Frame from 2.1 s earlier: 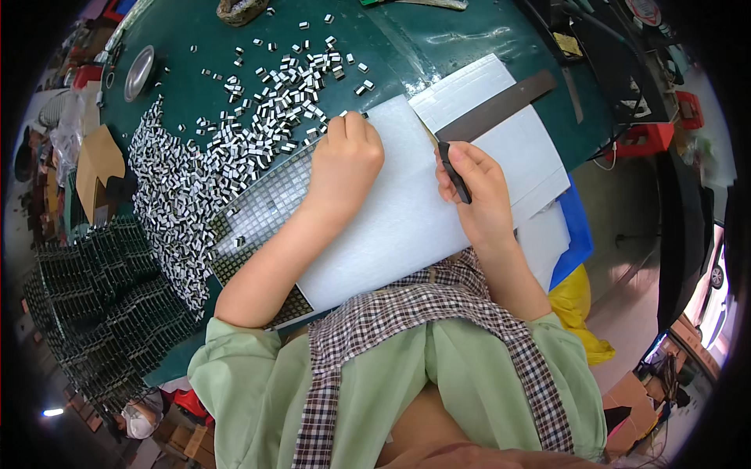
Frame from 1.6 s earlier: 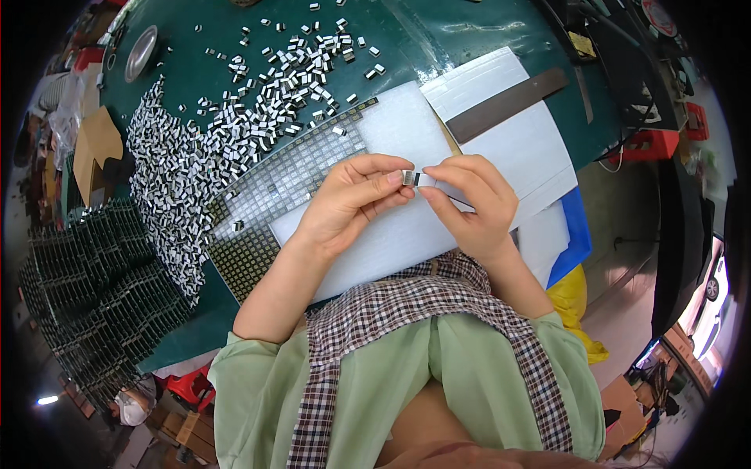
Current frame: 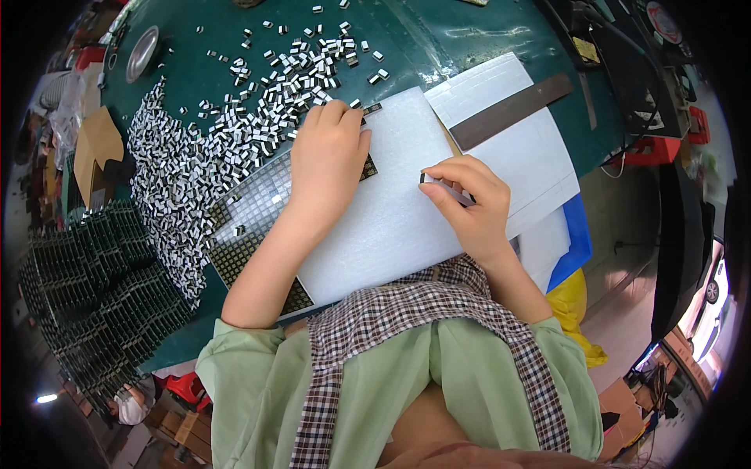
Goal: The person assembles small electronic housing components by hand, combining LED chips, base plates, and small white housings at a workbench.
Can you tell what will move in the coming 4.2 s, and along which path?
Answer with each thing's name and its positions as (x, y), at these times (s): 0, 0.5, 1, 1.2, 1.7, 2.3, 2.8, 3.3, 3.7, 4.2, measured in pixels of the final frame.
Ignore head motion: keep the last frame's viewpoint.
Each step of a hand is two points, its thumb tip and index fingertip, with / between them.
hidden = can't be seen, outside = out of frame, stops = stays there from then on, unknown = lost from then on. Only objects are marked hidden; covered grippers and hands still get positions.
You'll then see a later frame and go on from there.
black and white strip of housings: (447, 190) (453, 195) (451, 200) (452, 200) (446, 199) (452, 189) (455, 181) (459, 190) (462, 193) (466, 196)
small LED chip plate: hidden (405, 168) (424, 189) (425, 188) (422, 188) hidden hidden hidden hidden hidden
small LED chip plate: hidden hidden hidden hidden hidden hidden (422, 150) (436, 184) stops
left hand: (357, 128)/(355, 110) (393, 158)/(401, 151) (416, 184)/(423, 179) (417, 185)/(424, 179) (412, 192)/(420, 176) (374, 112)/(374, 97) (407, 153)/(413, 140) (425, 177)/(433, 165) (430, 183)/(439, 161) (428, 183)/(436, 159)
right hand: (424, 187)/(430, 174) (430, 187)/(440, 171) (426, 198)/(435, 179) (426, 196)/(435, 176) (427, 200)/(431, 183) (433, 190)/(438, 175) (439, 185)/(445, 168) (437, 192)/(443, 175) stops

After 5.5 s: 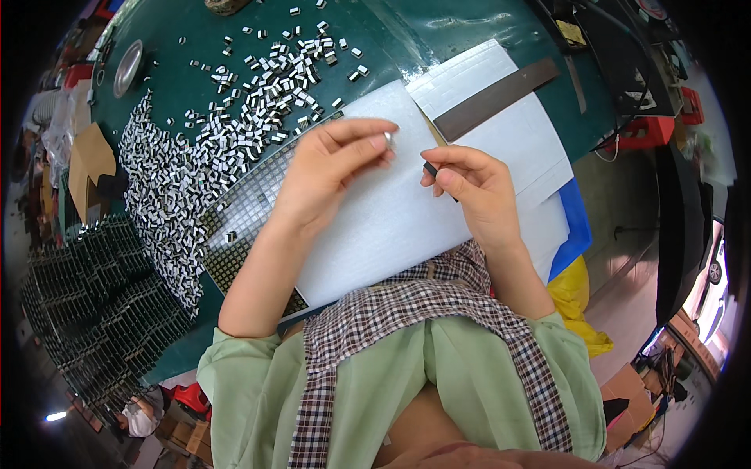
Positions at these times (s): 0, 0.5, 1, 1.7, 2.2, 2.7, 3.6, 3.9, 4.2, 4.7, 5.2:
black and white strip of housings: (439, 178) (440, 186) (440, 186) (433, 192) (434, 175) (444, 194) (433, 203) (430, 197) (425, 197) (439, 197) (433, 193)
small LED chip plate: (388, 138) (412, 185) (414, 186) (391, 170) hidden hidden hidden hidden hidden hidden hidden
small LED chip plate: hidden hidden hidden hidden (338, 104) (417, 185) (410, 194) (406, 187) hidden hidden hidden
left hand: (375, 138)/(384, 126) (397, 183)/(408, 171) (399, 183)/(410, 172) (374, 174)/(380, 152) (330, 112)/(331, 103) (405, 181)/(415, 172) (403, 192)/(403, 176) (402, 192)/(396, 172) (369, 176)/(372, 157) (310, 137)/(312, 110) (353, 178)/(353, 158)
right hand: (435, 176)/(423, 158) (423, 192)/(428, 169) (422, 194)/(430, 168) (419, 195)/(418, 172) (430, 183)/(429, 161) (423, 196)/(432, 169) (412, 207)/(413, 175) (415, 204)/(416, 178) (414, 205)/(414, 186) (428, 196)/(423, 175) (423, 197)/(421, 179)

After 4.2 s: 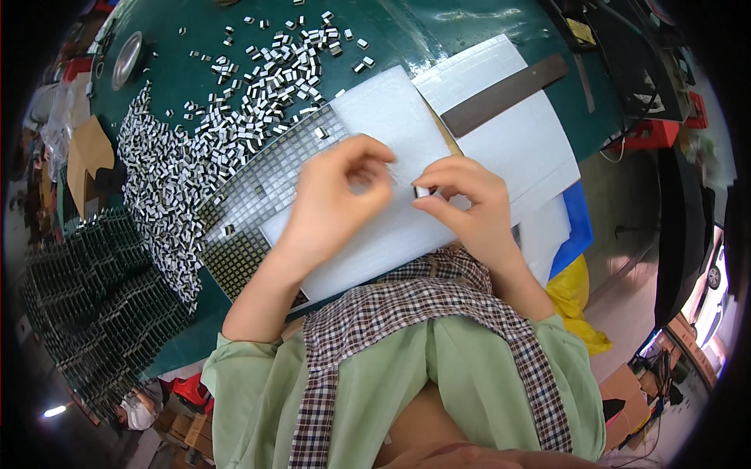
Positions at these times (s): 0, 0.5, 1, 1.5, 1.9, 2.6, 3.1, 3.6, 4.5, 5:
black and white strip of housings: (432, 193) (446, 194) (441, 190) (438, 209) (436, 210) (433, 210) (433, 201) (442, 205) (425, 213) (420, 206)
small LED chip plate: hidden hidden hidden (409, 202) (410, 199) (394, 199) hidden hidden hidden hidden
left hand: (375, 171)/(378, 151) (315, 129)/(317, 101) (358, 172)/(359, 152) (395, 198)/(407, 188) (396, 197)/(406, 186) (381, 199)/(382, 181) (356, 172)/(356, 161) (375, 186)/(379, 176) (319, 149)/(311, 115) (414, 223)/(425, 170)
right hand: (421, 202)/(421, 182) (435, 193)/(431, 172) (430, 194)/(428, 175) (418, 208)/(417, 188) unknown

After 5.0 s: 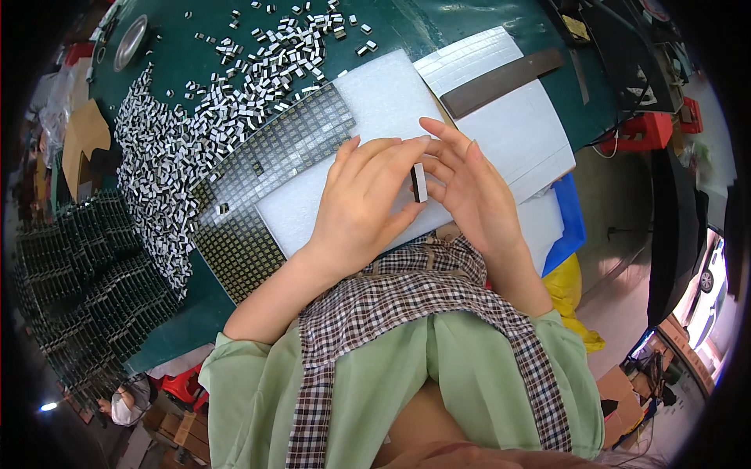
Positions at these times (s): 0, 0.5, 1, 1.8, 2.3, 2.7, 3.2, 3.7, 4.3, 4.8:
black and white strip of housings: (419, 183) (422, 197) (431, 189) (445, 193) (442, 197) (433, 185) (422, 197) (416, 200) (414, 204) (430, 185)
small LED chip plate: hidden hidden hidden hidden hidden (370, 161) (402, 195) (402, 191) (403, 195) hidden
left hand: (412, 202)/(425, 145) (411, 205)/(435, 156) (412, 200)/(423, 147) (352, 123)/(335, 93) (360, 179)/(365, 162) (365, 175)/(366, 165) (392, 187)/(404, 184) (405, 197)/(408, 186) (399, 206)/(407, 185) (360, 160)/(362, 137)
right hand: (475, 137)/(423, 125) (468, 150)/(419, 137) (431, 179)/(427, 167) (446, 182)/(432, 174) (443, 191)/(433, 181) (429, 193)/(430, 176) (414, 204)/(418, 186) (415, 200)/(415, 186) (416, 204)/(417, 190) (422, 193)/(428, 177)

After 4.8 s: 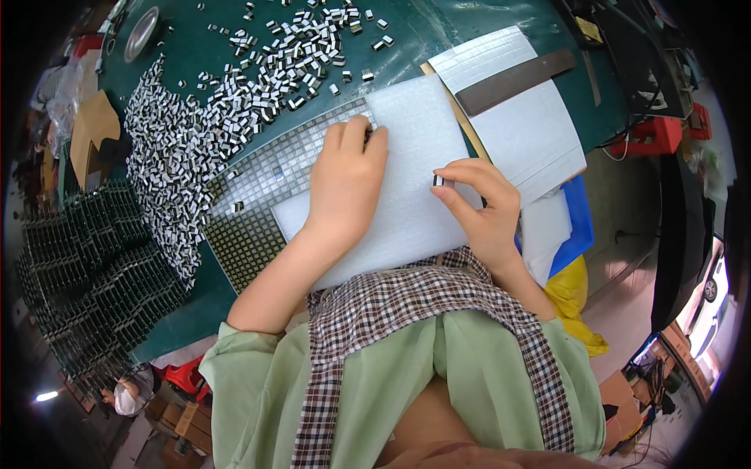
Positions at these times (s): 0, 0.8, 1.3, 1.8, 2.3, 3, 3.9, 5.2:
black and white strip of housings: (445, 182) (450, 186) (448, 201) (442, 202) (440, 204) (445, 192) (453, 201) (437, 199)
small LED chip plate: hidden (396, 143) (429, 196) (426, 198) (425, 197) (413, 191) hidden hidden
left hand: (375, 155)/(378, 132) (386, 155)/(389, 144) (417, 192)/(425, 181) (420, 195)/(422, 185) (419, 204)/(423, 186) (407, 190)/(416, 179) (414, 183)/(427, 174) (417, 199)/(425, 178)
right hand: (436, 190)/(443, 174) (441, 191)/(447, 175) (433, 204)/(435, 184) (428, 205)/(431, 187) (429, 207)/(435, 188) (437, 200)/(441, 181) (430, 203)/(443, 183) (436, 199)/(440, 186)

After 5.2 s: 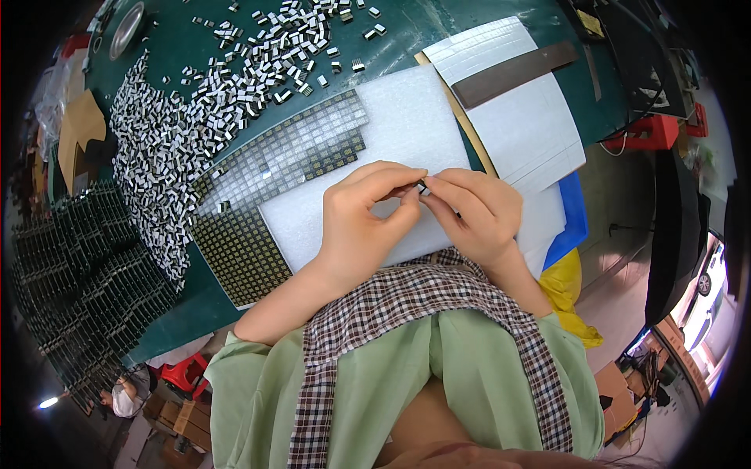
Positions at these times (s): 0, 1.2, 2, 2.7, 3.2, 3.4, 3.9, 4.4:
black and white strip of housings: (432, 195) (445, 189) (445, 189) (439, 177) (438, 170) (451, 153) (458, 174) (445, 182)
small LED chip plate: hidden hidden hidden hidden hidden hidden (376, 119) (425, 177)
left hand: (411, 195)/(418, 173) (412, 175)/(424, 166) (407, 167)/(412, 139) (420, 189)/(428, 168) (413, 183)/(412, 172) (372, 137)/(367, 115) (368, 134)/(366, 125) (413, 170)/(423, 164)
right hand: (430, 194)/(435, 181) (429, 195)/(435, 170) (430, 192)/(432, 156) (443, 187)/(438, 144) (434, 178)/(434, 162) (449, 163)/(449, 148) (443, 175)/(447, 157) (429, 186)/(439, 166)

